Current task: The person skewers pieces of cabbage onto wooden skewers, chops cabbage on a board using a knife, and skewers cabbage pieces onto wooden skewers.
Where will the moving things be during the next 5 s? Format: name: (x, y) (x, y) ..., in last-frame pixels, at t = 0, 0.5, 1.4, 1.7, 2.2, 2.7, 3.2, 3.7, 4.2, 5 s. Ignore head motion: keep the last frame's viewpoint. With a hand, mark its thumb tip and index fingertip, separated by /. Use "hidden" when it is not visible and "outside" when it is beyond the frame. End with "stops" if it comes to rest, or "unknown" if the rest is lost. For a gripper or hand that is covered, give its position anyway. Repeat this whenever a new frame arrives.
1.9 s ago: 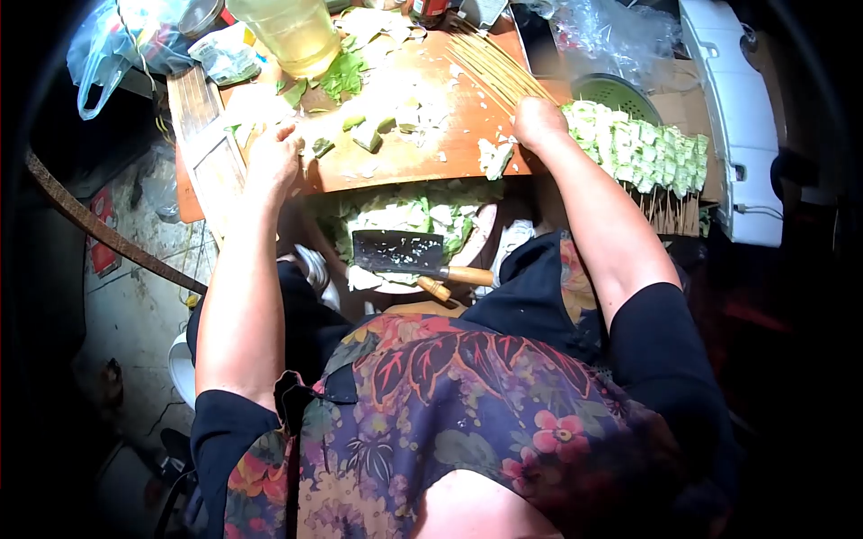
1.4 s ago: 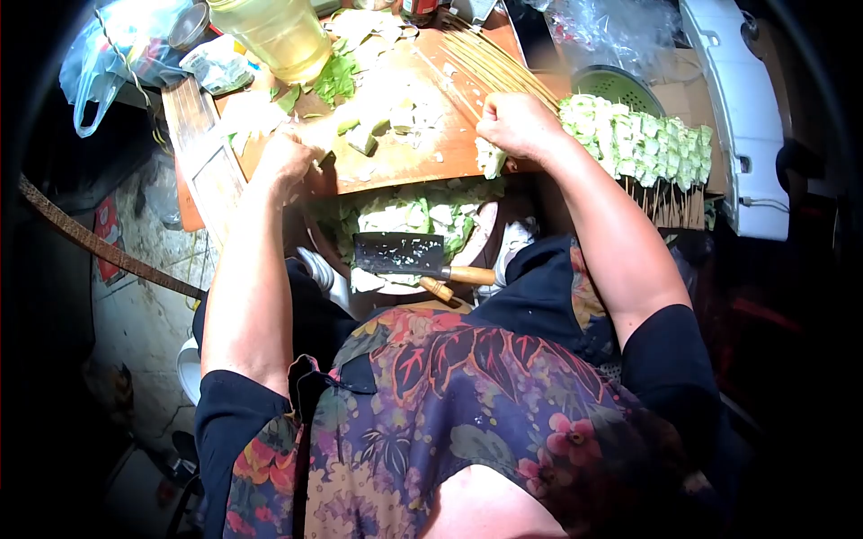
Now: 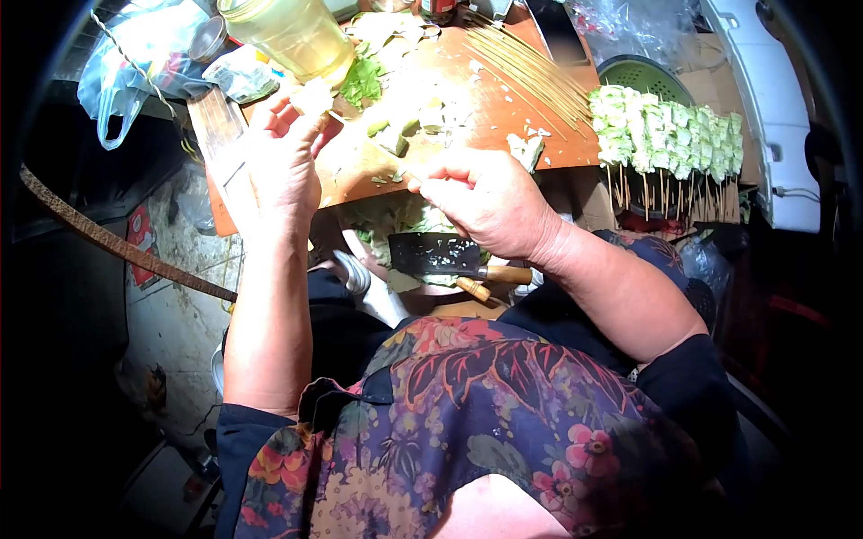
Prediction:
wooden skewer: (376, 143) (401, 109) (422, 100) (420, 102) (432, 116) (422, 134) (463, 84) (467, 81) (458, 93) (461, 94)
pale cabbage piece: (313, 97) (417, 120) (440, 114) (438, 116) (449, 130) (441, 146) (476, 92) (480, 90) (467, 104) (469, 103)
folded green cabbage piece: (392, 143) (393, 146) (393, 150) (391, 146) (388, 130) (370, 108) (433, 127) (440, 138) (447, 149) (452, 147)
left hand: (321, 105)/(298, 89) (405, 151)/(400, 103) (397, 139)/(389, 148) (399, 135)/(392, 143) (385, 121)/(386, 122) (364, 113)/(361, 104) (400, 132)/(420, 106) (419, 145)/(435, 111) (441, 161)/(451, 125) (448, 159)/(455, 127)
right hand: (426, 187)/(417, 190) (441, 145)/(440, 164) (468, 144)/(465, 164) (467, 147)/(464, 167) (474, 154)/(471, 167) (466, 171)/(467, 176) (475, 124)/(479, 127) (480, 127)/(494, 140) (475, 147)/(486, 154) (480, 138)/(486, 154)

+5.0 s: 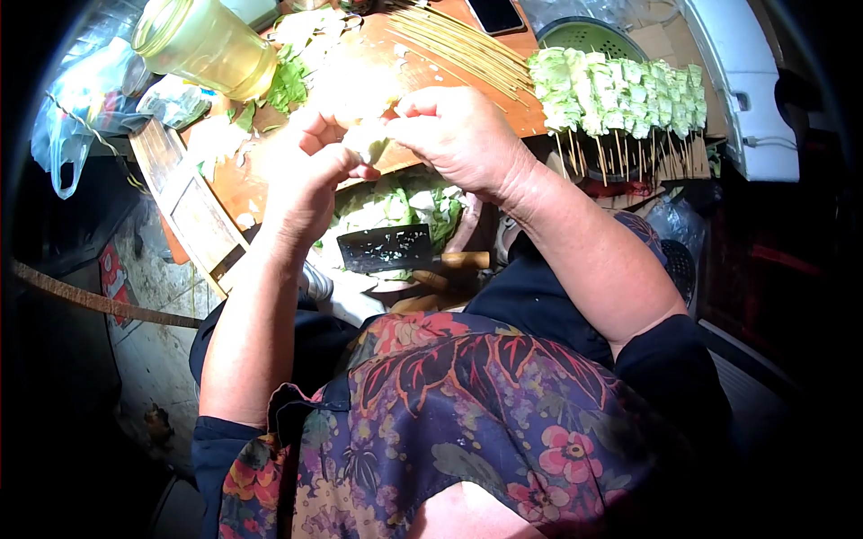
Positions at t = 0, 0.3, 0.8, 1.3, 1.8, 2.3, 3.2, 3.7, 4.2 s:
wooden skewer: (361, 82) (325, 134) (314, 140) (319, 141) (331, 122) (337, 93) (358, 94) (358, 127) (330, 133)
pale cabbage piece: (372, 90) (351, 145) (355, 163) (355, 159) (362, 139) (376, 103) (386, 114) (384, 140) (368, 154)
folded green cabbage piece: (365, 140) (273, 102) (247, 95) (262, 100) (337, 120) (345, 96) (360, 96) (358, 124) (338, 136)
small light cabbage piece: hidden hidden hidden hidden hidden hidden (336, 136) (316, 107) (269, 92)
left hand: (355, 154)/(364, 118) (264, 110)/(270, 89) (253, 106)/(248, 80) (279, 115)/(255, 86) (313, 122)/(319, 96) (279, 102)/(282, 89) (340, 143)/(330, 148) (299, 105)/(300, 103) (264, 102)/(264, 94)
right hand: (387, 125)/(400, 141) (385, 170)/(389, 176) (395, 191)/(395, 195) (390, 191)/(391, 205) (388, 171)/(394, 186) (401, 131)/(392, 146) (417, 145)/(418, 166) (414, 165)/(412, 178) (397, 180)/(399, 194)

